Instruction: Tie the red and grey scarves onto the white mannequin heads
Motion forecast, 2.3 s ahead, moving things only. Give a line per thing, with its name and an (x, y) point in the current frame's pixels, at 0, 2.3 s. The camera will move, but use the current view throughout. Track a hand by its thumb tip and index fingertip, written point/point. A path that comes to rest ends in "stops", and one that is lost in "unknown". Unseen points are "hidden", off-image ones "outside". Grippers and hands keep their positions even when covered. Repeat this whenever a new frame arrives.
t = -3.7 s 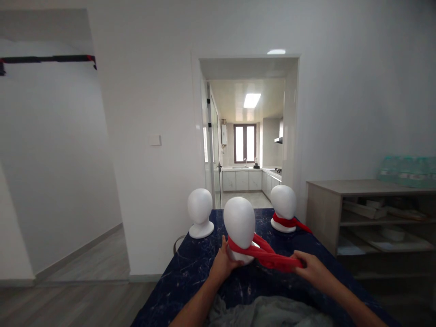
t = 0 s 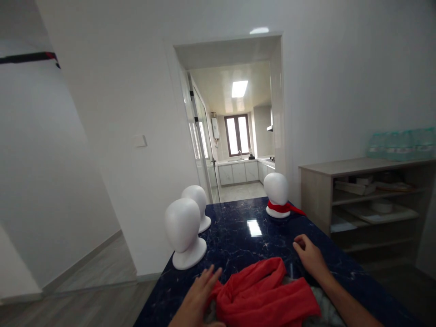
left hand: (220, 320)/(219, 275) (283, 288)/(278, 275)
right hand: (295, 242)/(295, 242) (272, 204)/(282, 201)

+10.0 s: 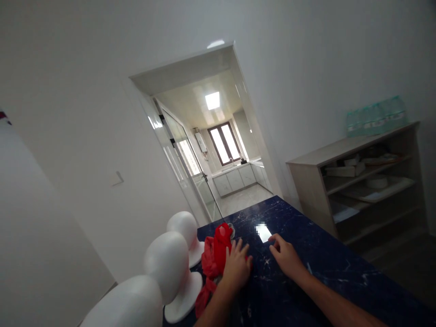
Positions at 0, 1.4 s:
right hand: (272, 245)/(269, 243) (265, 261)/(266, 261)

